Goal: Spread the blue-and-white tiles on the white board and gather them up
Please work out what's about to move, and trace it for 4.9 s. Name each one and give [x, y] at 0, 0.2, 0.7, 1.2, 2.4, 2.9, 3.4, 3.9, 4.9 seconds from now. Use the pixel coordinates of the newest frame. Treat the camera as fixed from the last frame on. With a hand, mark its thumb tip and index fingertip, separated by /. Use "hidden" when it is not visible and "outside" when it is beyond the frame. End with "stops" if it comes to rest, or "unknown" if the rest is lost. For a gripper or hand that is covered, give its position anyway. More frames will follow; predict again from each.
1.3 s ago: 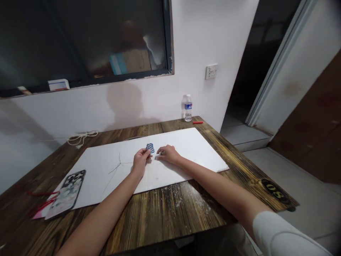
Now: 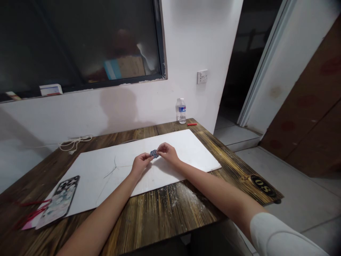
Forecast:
bunch of blue-and-white tiles: [154, 154] [155, 155] [156, 157] [163, 163] stops
left hand: [155, 157]/[152, 157] [156, 158]/[154, 158] [155, 157]/[155, 157] [163, 163]/[165, 162] [163, 163]/[163, 164] [165, 166]/[163, 170] [164, 165]/[164, 168] stops
right hand: [156, 153]/[156, 149] [156, 157]/[156, 154] [157, 157]/[157, 157] [165, 164]/[163, 163] [164, 163]/[164, 162] [166, 165]/[168, 164] [167, 165]/[169, 164] [165, 163]/[166, 163] [163, 164]/[166, 163]

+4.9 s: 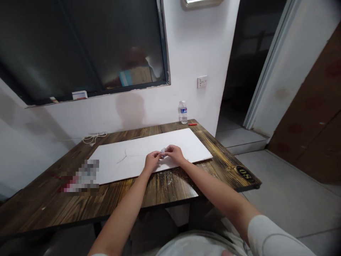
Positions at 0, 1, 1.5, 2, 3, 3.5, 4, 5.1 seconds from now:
right hand: [163, 154]/[166, 153] [165, 157]/[162, 153] [165, 157]/[162, 155] [165, 153]/[163, 149] [163, 155]/[162, 147] [163, 152]/[161, 150] [164, 149]/[160, 151] [163, 153]/[165, 155]

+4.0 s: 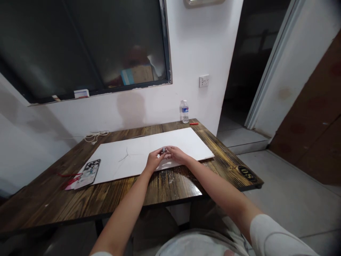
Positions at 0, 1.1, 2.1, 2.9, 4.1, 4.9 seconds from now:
left hand: [166, 153]/[166, 148] [164, 151]/[164, 153] [164, 152]/[162, 152] [162, 150]/[160, 146] [169, 160]/[170, 155] [168, 159]/[166, 152]
right hand: [165, 147]/[162, 150] [164, 152]/[167, 154] [166, 150]/[170, 154] [167, 148]/[168, 149] [173, 150]/[169, 151] [169, 155]/[168, 157]

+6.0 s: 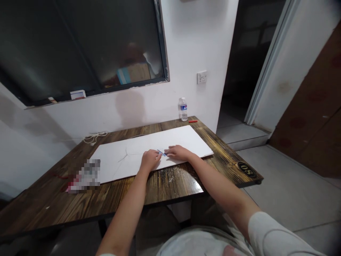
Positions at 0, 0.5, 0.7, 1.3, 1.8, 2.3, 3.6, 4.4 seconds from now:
left hand: [161, 154]/[162, 157] [163, 155]/[162, 147] [165, 158]/[167, 156] [163, 156]/[162, 150] [162, 157]/[162, 151] [157, 154]/[156, 153] stops
right hand: [168, 156]/[164, 155] [166, 154]/[165, 156] [167, 153]/[164, 152] [165, 156]/[162, 158] [163, 148]/[163, 144] [159, 150]/[162, 148] [164, 148]/[165, 147] [166, 146]/[166, 146]

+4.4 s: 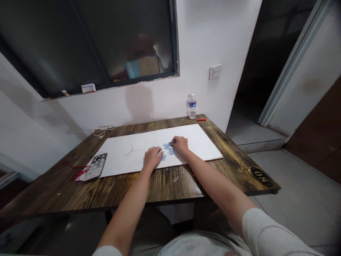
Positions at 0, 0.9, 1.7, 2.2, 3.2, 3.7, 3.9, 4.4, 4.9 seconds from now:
bunch of blue-and-white tiles: [168, 149] [166, 148] [167, 145] [176, 145] [183, 144] [174, 153] [173, 150] [177, 149] [172, 150]
left hand: [162, 152]/[162, 150] [167, 154]/[168, 150] [165, 159]/[163, 151] [176, 161]/[179, 149] [184, 156]/[185, 147] [171, 158]/[171, 149] [172, 145]/[174, 141] [182, 140]/[185, 140] [168, 166]/[169, 157]
right hand: [172, 143]/[172, 143] [171, 140]/[171, 143] [179, 163]/[171, 157] [181, 146]/[176, 141] [185, 148]/[183, 139] [182, 159]/[177, 150] [182, 158]/[176, 147] [190, 140]/[188, 143] [184, 152]/[180, 152]

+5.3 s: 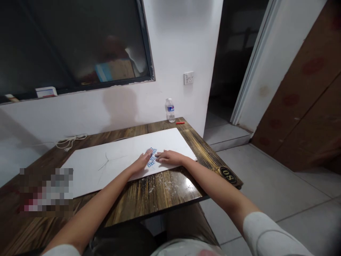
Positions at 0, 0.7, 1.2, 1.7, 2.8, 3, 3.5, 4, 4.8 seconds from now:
bunch of blue-and-white tiles: [152, 158] [149, 154] [145, 154] [149, 154] [147, 155] [148, 155] [149, 153] [148, 157] [151, 159]
left hand: [151, 155]/[154, 151] [154, 164]/[155, 158] [151, 161]/[152, 161] [151, 161]/[151, 157] [146, 161]/[146, 163] [148, 161]/[148, 156] [154, 162]/[155, 153] [145, 172]/[146, 163] [150, 170]/[153, 163]
right hand: [159, 162]/[154, 162] [159, 161]/[156, 158] [151, 157]/[148, 155] unknown

